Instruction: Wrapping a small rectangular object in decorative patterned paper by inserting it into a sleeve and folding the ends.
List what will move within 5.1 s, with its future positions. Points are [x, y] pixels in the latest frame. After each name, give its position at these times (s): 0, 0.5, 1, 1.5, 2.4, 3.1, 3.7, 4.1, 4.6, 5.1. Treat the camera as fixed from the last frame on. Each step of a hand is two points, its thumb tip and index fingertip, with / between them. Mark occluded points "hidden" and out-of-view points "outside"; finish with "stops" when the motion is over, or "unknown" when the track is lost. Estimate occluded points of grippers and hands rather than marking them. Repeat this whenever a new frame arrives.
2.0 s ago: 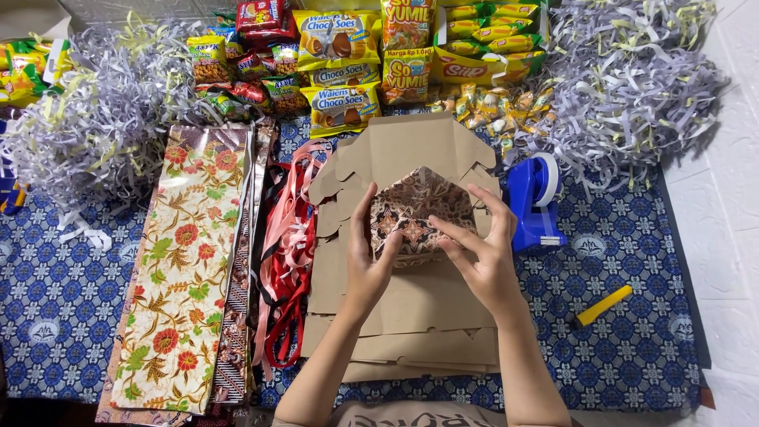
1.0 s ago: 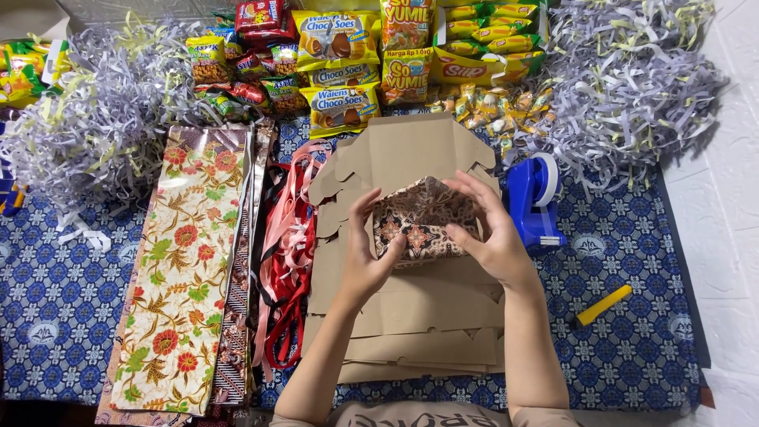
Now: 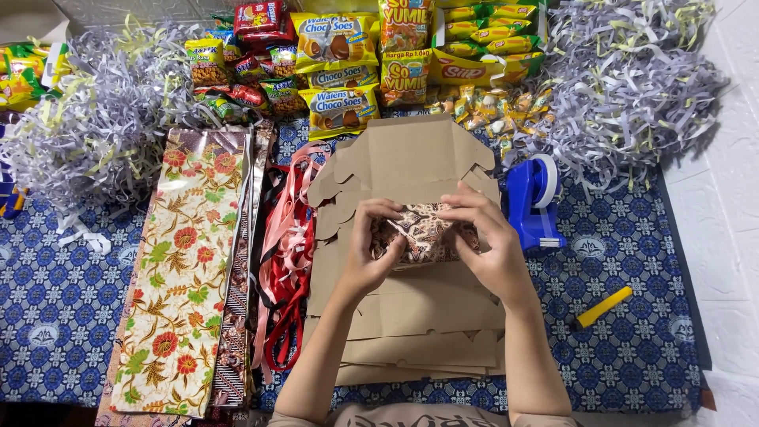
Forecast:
left hand: [405, 237]/[397, 218] [404, 238]/[401, 223] [405, 239]/[402, 224] [405, 243]/[402, 231] [404, 241]/[403, 233] [414, 255]/[415, 245] [420, 266]/[421, 237] [419, 266]/[427, 242] [419, 267]/[427, 244] [416, 262]/[428, 243]
right hand: [444, 234]/[436, 217] [437, 226]/[424, 223] [423, 228]/[414, 228] [431, 238]/[417, 243] [421, 272]/[419, 246] [433, 258]/[418, 249] [420, 276]/[418, 253] [472, 219]/[471, 191] [450, 211]/[450, 183] [482, 219]/[475, 198]

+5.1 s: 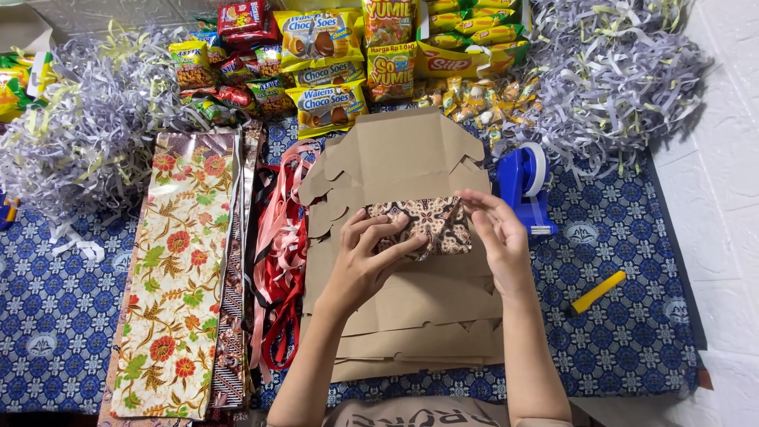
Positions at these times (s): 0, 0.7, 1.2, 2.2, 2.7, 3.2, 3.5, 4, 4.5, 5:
left hand: [410, 257]/[421, 238] [410, 259]/[419, 240] [404, 263]/[361, 231] [402, 257]/[394, 228] [396, 257]/[390, 230] [408, 265]/[396, 230] [402, 256]/[399, 238] [398, 246]/[394, 243] [398, 244]/[394, 241] [394, 240]/[383, 240]
right hand: [473, 211]/[465, 191] [463, 210]/[449, 186] [467, 258]/[461, 225] [434, 262]/[441, 220] [443, 275]/[441, 238] [439, 268]/[437, 234] [439, 253]/[437, 236] [418, 253]/[426, 219] [410, 239]/[414, 229] [398, 241]/[400, 228]

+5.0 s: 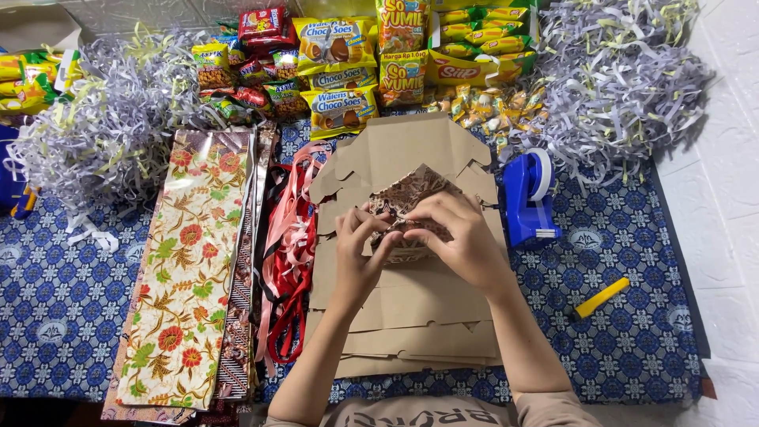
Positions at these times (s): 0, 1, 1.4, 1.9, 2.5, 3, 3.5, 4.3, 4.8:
left hand: [400, 233]/[389, 233] [389, 226]/[387, 219] [388, 225]/[387, 220] [383, 223]/[405, 215] [392, 218]/[384, 181] [397, 222]/[400, 196] [394, 230]/[407, 213] [388, 237]/[410, 232] [388, 224]/[385, 204]
right hand: [405, 231]/[406, 219] [413, 214]/[417, 211] [434, 220]/[444, 217] [433, 217]/[443, 219] [433, 217]/[434, 193] [428, 207]/[408, 192] [452, 211]/[426, 210] [418, 265]/[415, 225] [428, 255]/[415, 235]

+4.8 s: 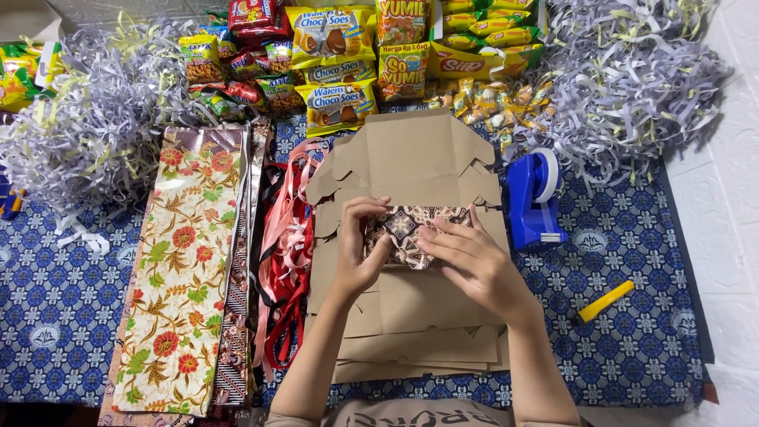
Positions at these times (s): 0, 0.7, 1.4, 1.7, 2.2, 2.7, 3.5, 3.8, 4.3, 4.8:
left hand: [387, 233]/[384, 211] [385, 234]/[404, 225] [421, 251]/[423, 246] [422, 253]/[421, 248] [429, 255]/[422, 246] [429, 252]/[425, 244] [421, 246]/[424, 245] [417, 250]/[424, 248] [423, 255]/[427, 251] [420, 256]/[428, 253]
right hand: [429, 265]/[416, 246] [428, 258]/[413, 251] [435, 245]/[427, 246] [434, 260]/[430, 250] [427, 255]/[424, 240] [431, 252]/[428, 246] [428, 249]/[425, 247] [430, 251]/[427, 247] [447, 251]/[433, 249] [438, 258]/[433, 250]

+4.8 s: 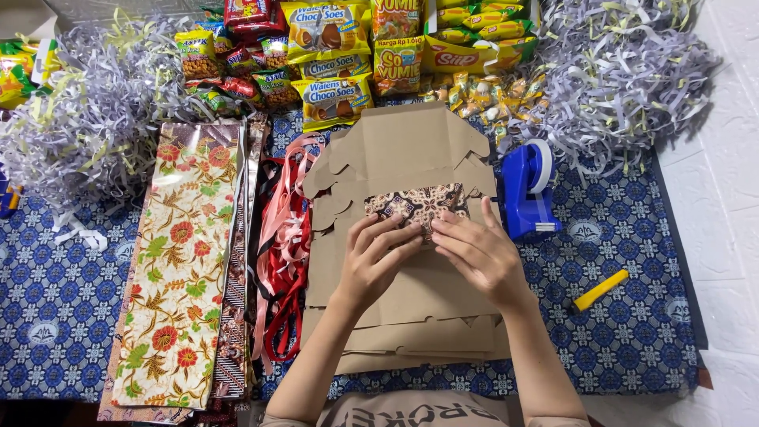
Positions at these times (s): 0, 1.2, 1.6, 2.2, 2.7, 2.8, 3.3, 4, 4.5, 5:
left hand: [415, 246]/[424, 242] [414, 247]/[424, 242] [416, 247]/[426, 243] [415, 247]/[424, 245] [413, 243]/[422, 242] [413, 244]/[422, 242] [414, 246]/[422, 243] [410, 244]/[407, 237] stops
right hand: [433, 246]/[429, 237] [481, 232]/[437, 233] [551, 204]/[554, 192] [547, 200]/[542, 209] [546, 231]/[544, 240] [544, 231]/[541, 241] [563, 233]/[554, 243] [451, 261]/[455, 259] [419, 239]/[425, 238] [420, 241]/[433, 222]

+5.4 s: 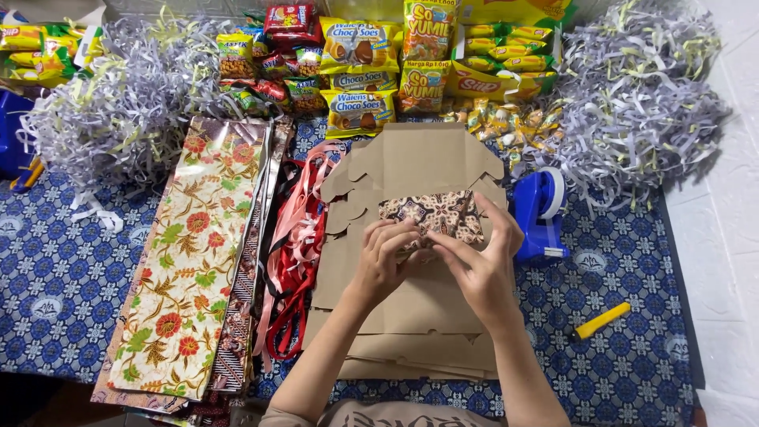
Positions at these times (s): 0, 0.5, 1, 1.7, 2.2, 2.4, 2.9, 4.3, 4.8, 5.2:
small box wrapped in brown batik paper: [432, 223] [430, 220] [438, 232] [409, 210] [458, 199] [445, 217] [415, 216] [431, 230] stops
left hand: [425, 249]/[418, 233] [423, 250]/[410, 232] [401, 267]/[374, 202] [390, 242]/[371, 231] [417, 305]/[418, 283] [423, 291]/[404, 243] [407, 261]/[366, 193] [400, 255]/[385, 199] [397, 255]/[388, 200] [398, 257]/[399, 200]
right hand: [434, 245]/[431, 234] [443, 252]/[437, 235] [489, 268]/[475, 265] [424, 252]/[423, 240] [440, 241]/[500, 221] [415, 259]/[487, 239] [430, 282]/[438, 256] [453, 223]/[444, 195] [450, 194]/[458, 164] [445, 211]/[424, 214]

